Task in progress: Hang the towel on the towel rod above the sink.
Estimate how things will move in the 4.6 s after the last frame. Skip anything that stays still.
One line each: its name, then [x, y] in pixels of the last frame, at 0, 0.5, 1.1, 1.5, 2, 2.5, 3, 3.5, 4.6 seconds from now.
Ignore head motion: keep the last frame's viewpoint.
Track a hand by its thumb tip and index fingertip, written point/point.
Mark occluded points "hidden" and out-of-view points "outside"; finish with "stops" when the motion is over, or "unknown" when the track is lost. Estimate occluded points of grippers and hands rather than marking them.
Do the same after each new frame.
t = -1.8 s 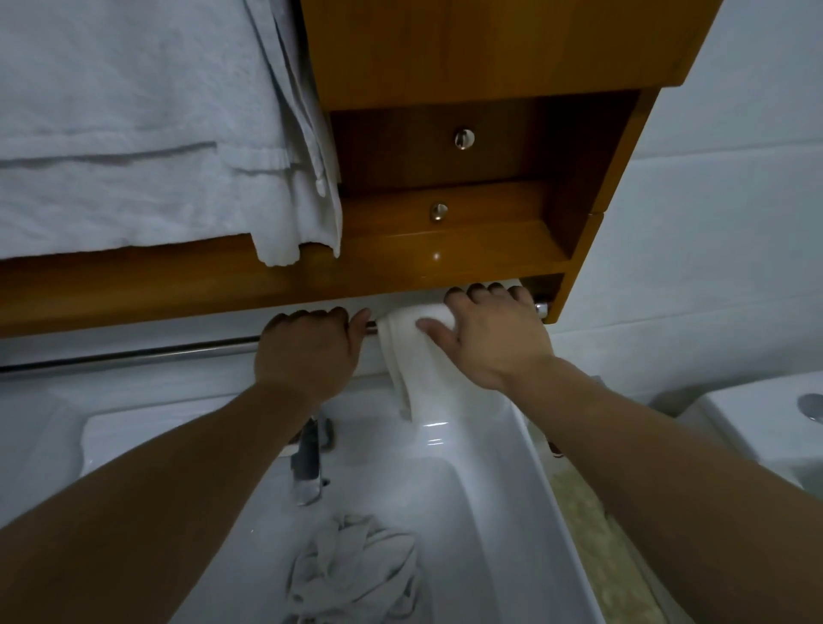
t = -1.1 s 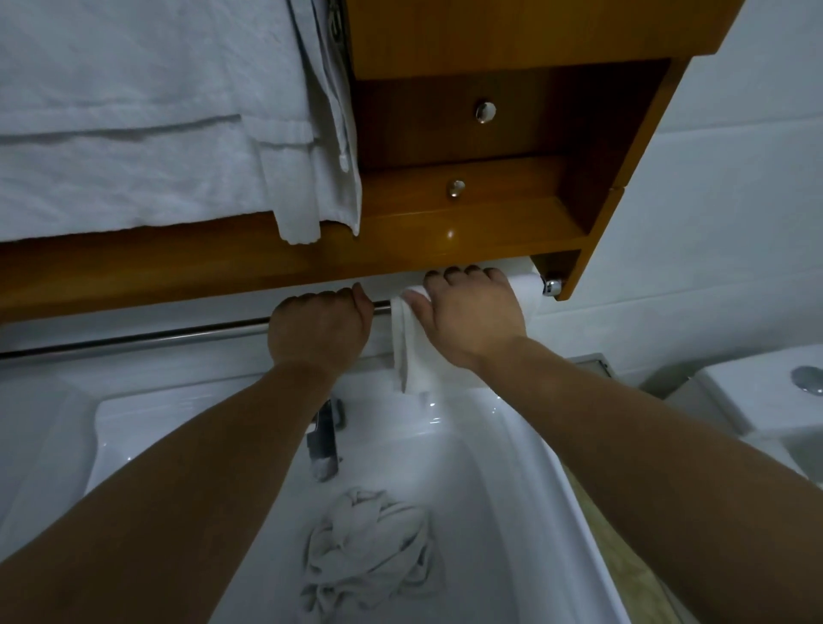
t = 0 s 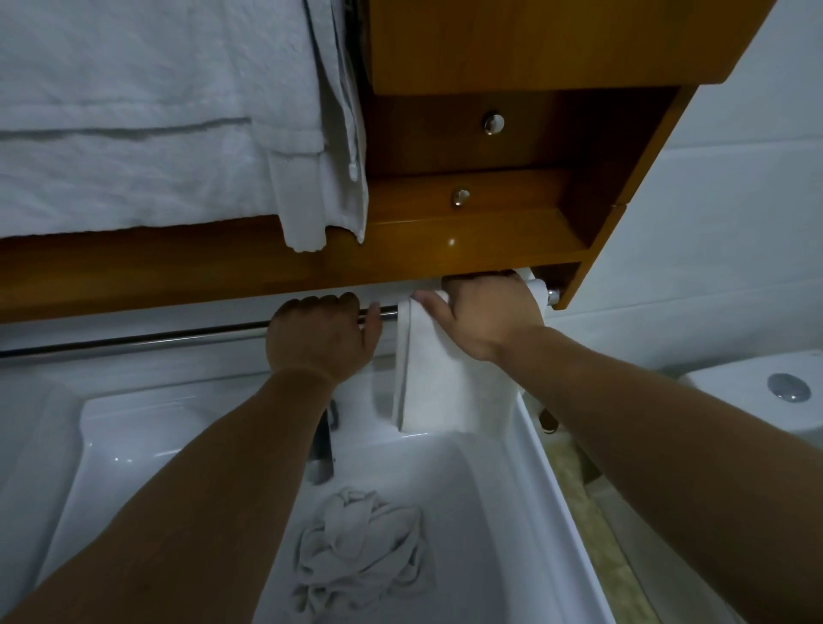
white hand towel: [360, 549] [360, 549] [360, 549] [360, 549] [360, 549] [360, 549] [360, 549] [360, 549] [324, 585]
folded white hand towel: [460, 367] [454, 345] [455, 346] [453, 364] [448, 369] [439, 378] [432, 373] [464, 366] [464, 366]
left hand: [369, 302]/[339, 332] [381, 337]/[353, 309] [383, 345]/[363, 298] [363, 371]/[363, 307] [308, 443]/[312, 404] [273, 494]/[278, 466] [255, 531]/[254, 516] [298, 547]/[291, 498] [318, 608]/[309, 508]
right hand: [418, 292]/[458, 313] [458, 294]/[485, 300] [451, 285]/[480, 309] [446, 294]/[472, 281] [411, 297]/[446, 302] [399, 316]/[427, 289] [409, 335]/[434, 287] [390, 476]/[390, 441] [333, 581]/[338, 547]

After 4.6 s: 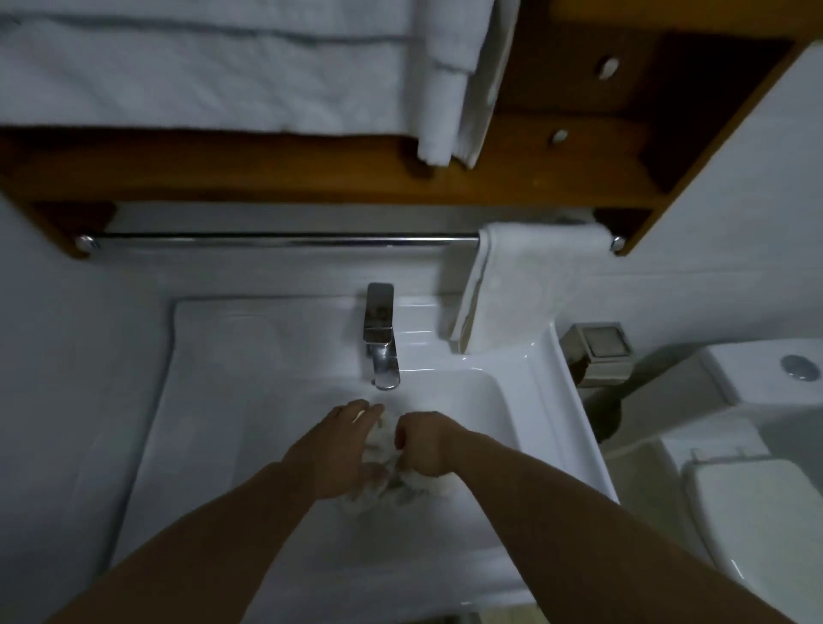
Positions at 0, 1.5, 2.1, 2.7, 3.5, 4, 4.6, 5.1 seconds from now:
white hand towel: [388, 468] [435, 300] [416, 324] [486, 301] [536, 316] [547, 287] [646, 381] [524, 428]
left hand: [395, 475]/[380, 406] outside outside outside unknown
right hand: [403, 461]/[402, 440] outside unknown

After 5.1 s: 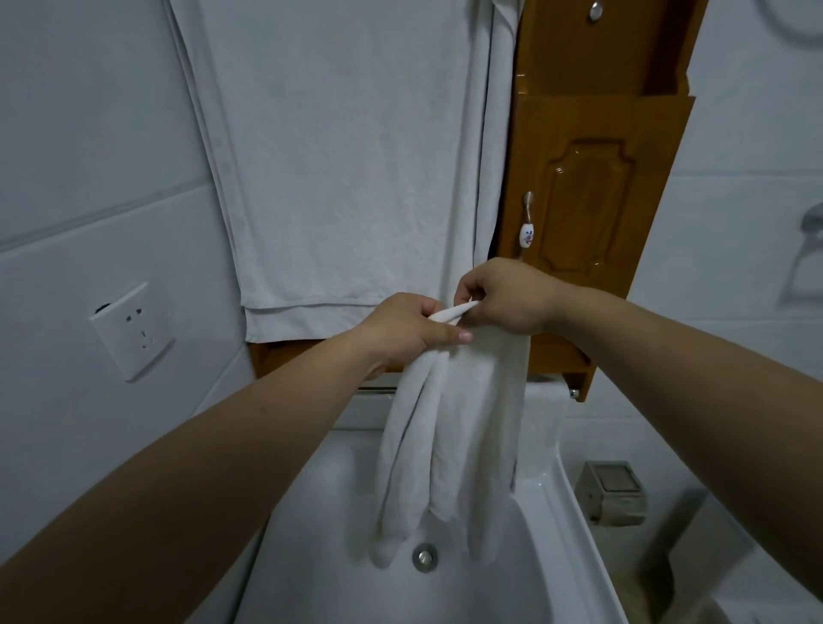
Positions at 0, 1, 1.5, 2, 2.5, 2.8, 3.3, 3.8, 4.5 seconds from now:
white hand towel: [450, 425] [413, 403] [420, 432] [441, 412] [409, 396] [312, 380] [385, 381] [390, 370] [432, 429]
left hand: [474, 336]/[456, 335] [368, 315]/[321, 334] [419, 339]/[398, 314] [450, 325]/[423, 336] [327, 284]/[309, 295] [317, 280]/[312, 289] [381, 267]/[374, 268] [387, 261]/[373, 267] [426, 340]/[423, 302]
right hand: [456, 317]/[454, 315] [453, 350]/[457, 346] [437, 333]/[432, 340] [441, 331]/[448, 331] [469, 350]/[472, 352] [471, 344]/[478, 352] [400, 283]/[401, 282] [447, 346]/[444, 340] [461, 332]/[448, 333]

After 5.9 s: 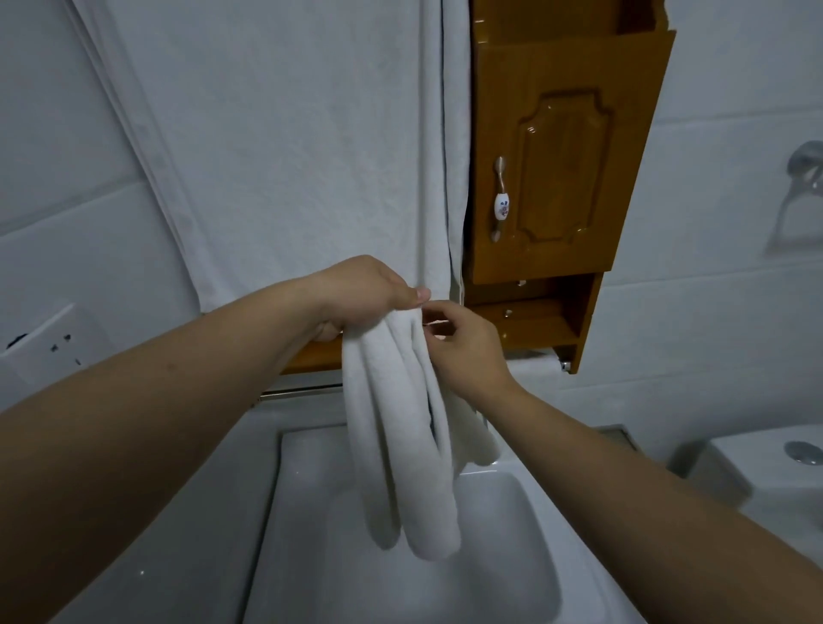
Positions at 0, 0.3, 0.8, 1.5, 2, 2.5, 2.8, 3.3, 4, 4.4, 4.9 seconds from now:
white hand towel: [409, 425] [385, 424] [376, 393] [419, 427] [405, 421] [416, 380] [407, 398] [413, 379] [407, 371] [386, 425] [342, 421]
left hand: [434, 295]/[418, 315] [423, 296]/[408, 317] [356, 307]/[332, 326] [385, 320]/[373, 306] [421, 294]/[399, 283] [386, 325]/[379, 337] [389, 357]/[386, 348] [403, 325]/[375, 354] [357, 308]/[338, 341] [358, 302]/[333, 330] [346, 289]/[358, 318]
right hand: [416, 323]/[416, 307] [420, 321]/[411, 307] [480, 329]/[465, 328] [436, 286]/[424, 272] [403, 307]/[393, 308] [445, 262]/[429, 269] [452, 263]/[436, 270] [464, 249]/[448, 255] [461, 265]/[445, 271] [430, 309]/[427, 300] [383, 332]/[361, 319]

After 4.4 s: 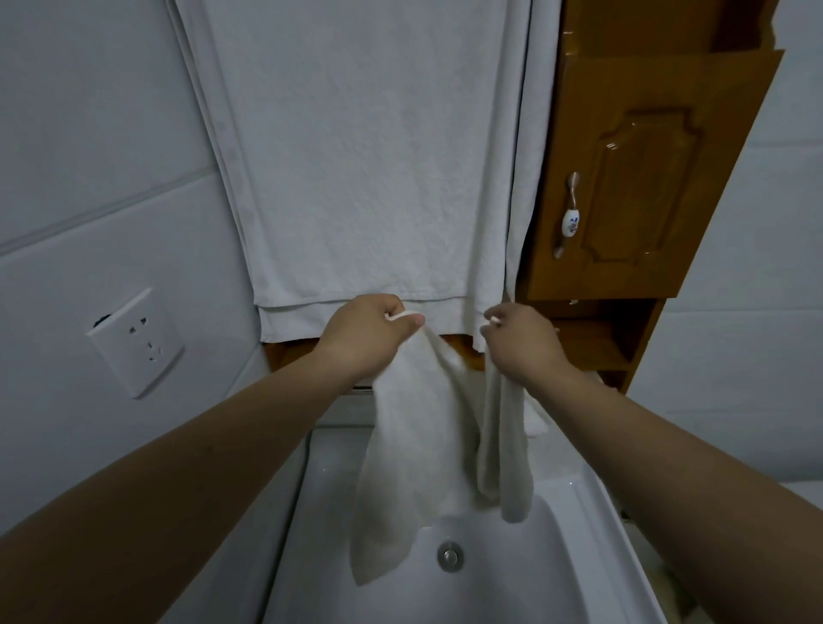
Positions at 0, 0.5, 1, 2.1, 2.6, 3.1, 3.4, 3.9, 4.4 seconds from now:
white hand towel: [437, 437] [394, 430] [465, 422] [448, 405] [429, 434] [439, 405] [438, 405] [485, 423] [467, 375]
left hand: [420, 311]/[393, 336] [407, 296]/[414, 326] [433, 313]/[442, 336] [411, 300]/[420, 298] [422, 308]/[440, 304] [429, 314]/[435, 301] [428, 324]/[442, 314] [454, 372]/[461, 361] [447, 390]/[454, 390]
right hand: [488, 323]/[484, 313] [443, 343]/[421, 327] [428, 325]/[438, 330] [449, 308]/[450, 310] [431, 324]/[435, 307] [424, 309]/[436, 317] [432, 305]/[428, 302] [442, 280]/[433, 283] [467, 252]/[457, 251]

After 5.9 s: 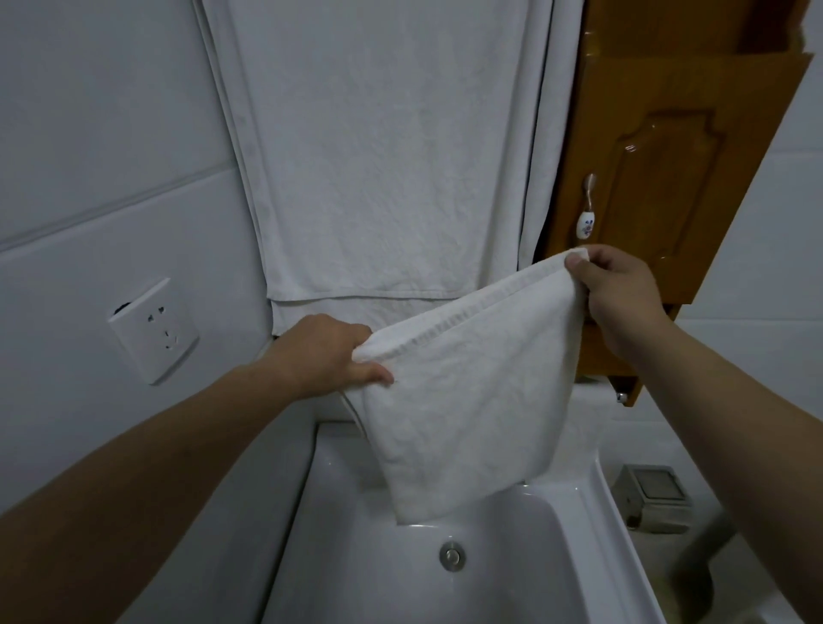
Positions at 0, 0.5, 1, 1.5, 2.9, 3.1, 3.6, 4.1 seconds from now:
white hand towel: [469, 392] [491, 401] [455, 490] [456, 448] [468, 484] [472, 471] [462, 460] [457, 437]
left hand: [393, 370]/[361, 358] [405, 380]/[400, 384] [437, 398]/[457, 394] [439, 371]/[451, 365] [434, 376]/[454, 391] [440, 362]/[453, 393] [445, 371]/[454, 373] [427, 359]/[429, 352]
right hand: [574, 251]/[560, 253] [535, 267]/[524, 266] [420, 405]/[423, 367] [450, 356]/[442, 354] [444, 369]/[440, 381] [443, 366]/[445, 384] [444, 349]/[440, 364] [447, 334]/[442, 346]

